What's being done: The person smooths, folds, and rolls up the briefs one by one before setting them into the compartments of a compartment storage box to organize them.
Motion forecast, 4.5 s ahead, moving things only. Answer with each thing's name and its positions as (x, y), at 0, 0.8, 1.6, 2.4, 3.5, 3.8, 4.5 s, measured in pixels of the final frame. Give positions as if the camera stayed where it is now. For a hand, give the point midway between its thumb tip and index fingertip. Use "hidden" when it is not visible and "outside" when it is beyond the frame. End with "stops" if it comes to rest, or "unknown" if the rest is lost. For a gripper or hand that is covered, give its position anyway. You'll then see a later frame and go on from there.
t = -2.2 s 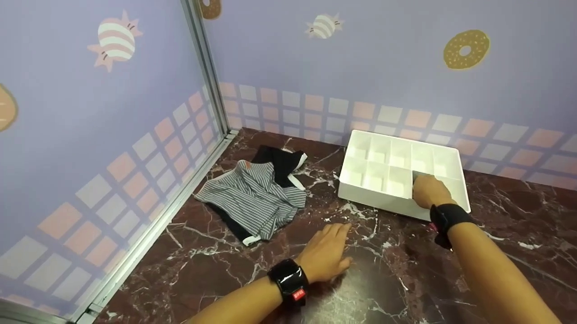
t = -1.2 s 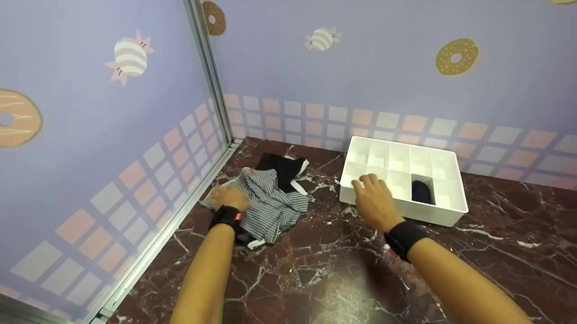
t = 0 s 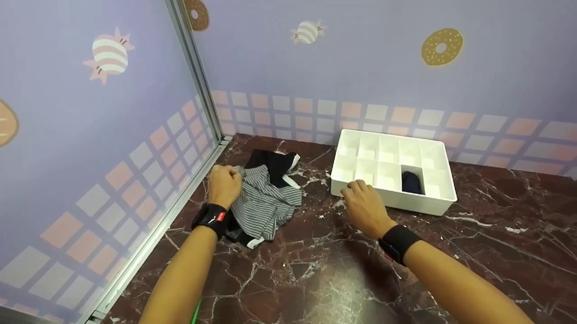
gray striped briefs: (263, 202) (281, 208) (330, 239) (346, 237) (350, 226) stops
left hand: (236, 170) (284, 187) unknown
right hand: (343, 192) (315, 195) (390, 245) (390, 208) (406, 213) (392, 224) (393, 269)

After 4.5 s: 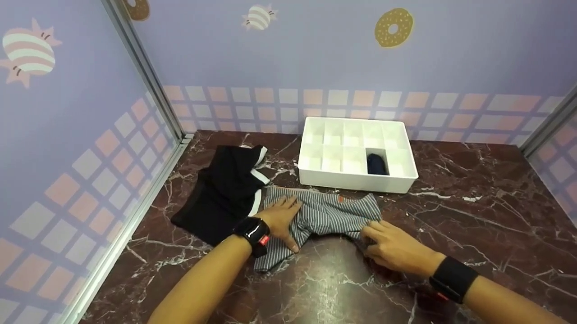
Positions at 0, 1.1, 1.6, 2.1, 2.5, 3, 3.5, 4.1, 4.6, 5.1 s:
gray striped briefs: (321, 217) (331, 227) (334, 227) (334, 225) (339, 238) (344, 246) (348, 234) (348, 238) (347, 233) (349, 231)
left hand: (296, 221) (296, 242) (293, 237) (338, 257) (344, 284) (308, 254) (293, 242) (296, 247) (298, 241) (306, 256)
right hand: (364, 251) (354, 236) (356, 239) (355, 241) (359, 226) (367, 233) (379, 236) stops

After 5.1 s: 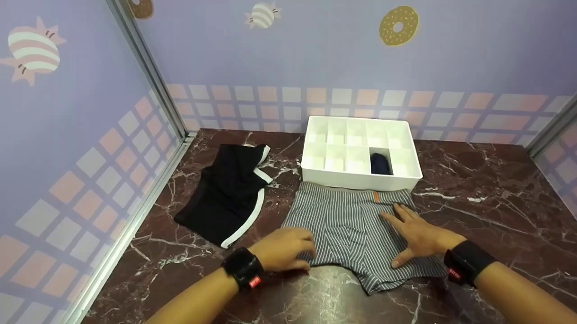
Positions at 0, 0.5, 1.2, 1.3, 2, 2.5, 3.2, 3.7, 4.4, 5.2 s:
gray striped briefs: (352, 231) (353, 232) (353, 235) (352, 235) (355, 244) (360, 248) (354, 250) (355, 254) (402, 256) (406, 253)
left hand: (309, 255) (319, 250) (303, 252) (302, 252) (297, 265) (285, 247) (276, 253) (277, 261) (375, 263) unknown
right hand: (384, 234) (383, 236) (384, 236) (385, 237) (394, 244) (395, 260) (325, 190) (308, 194) (381, 179) (418, 210)

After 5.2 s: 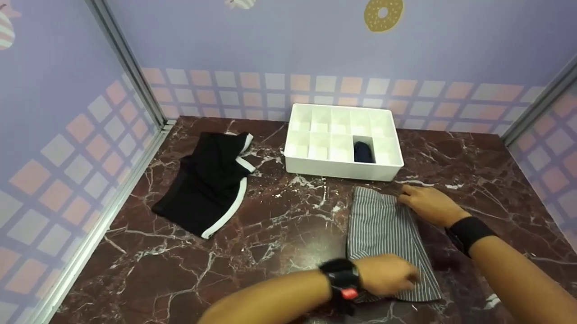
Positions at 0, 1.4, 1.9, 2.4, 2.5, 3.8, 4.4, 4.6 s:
gray striped briefs: (386, 239) (384, 250) (358, 245) (338, 229) (334, 229) (331, 236) (334, 246) (334, 246)
right hand: (398, 198) (380, 202) (382, 212) (371, 241) (367, 251) (367, 241) (375, 270) (377, 276)

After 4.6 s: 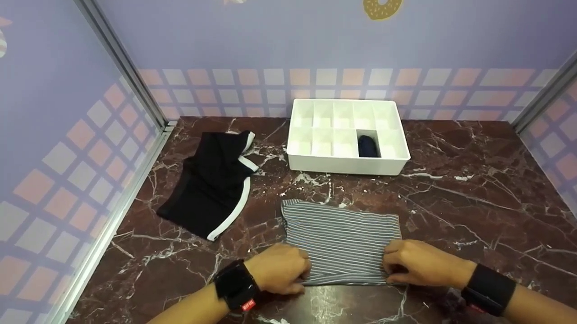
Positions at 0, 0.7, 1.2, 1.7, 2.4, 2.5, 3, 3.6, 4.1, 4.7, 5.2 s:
gray striped briefs: (341, 245) (342, 245) (345, 240) (346, 236) (345, 231) (345, 230) (344, 226) (343, 224) (344, 223) (342, 226) (342, 234)
left hand: (298, 278) (288, 273) (292, 259) (294, 239) (299, 210) (299, 207) (299, 200) (298, 198) (309, 197) (305, 218) (310, 250)
right hand: (386, 273) (400, 273) (400, 265) (400, 244) (395, 223) (393, 220) (387, 209) (381, 207) (381, 204) (375, 223) (366, 201)

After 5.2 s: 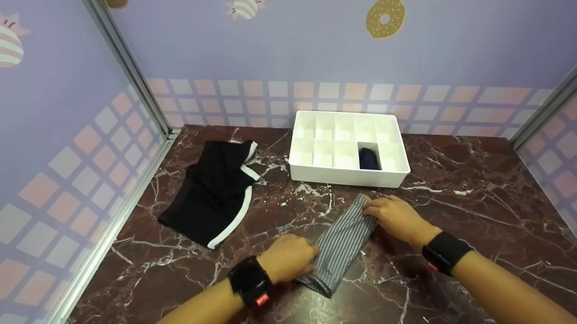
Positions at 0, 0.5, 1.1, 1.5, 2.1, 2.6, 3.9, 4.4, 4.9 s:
gray striped briefs: (343, 245) (350, 246) (350, 246) (348, 243) (348, 235) (348, 235) (347, 226) (346, 226) (350, 230)
left hand: (310, 260) (333, 292) (338, 295) (337, 286) (342, 268) (341, 269) (336, 256) (329, 253) (337, 244)
right hand: (367, 213) (348, 206) (355, 228) (358, 288) (355, 277) (351, 264) (350, 250) (353, 250) (355, 250)

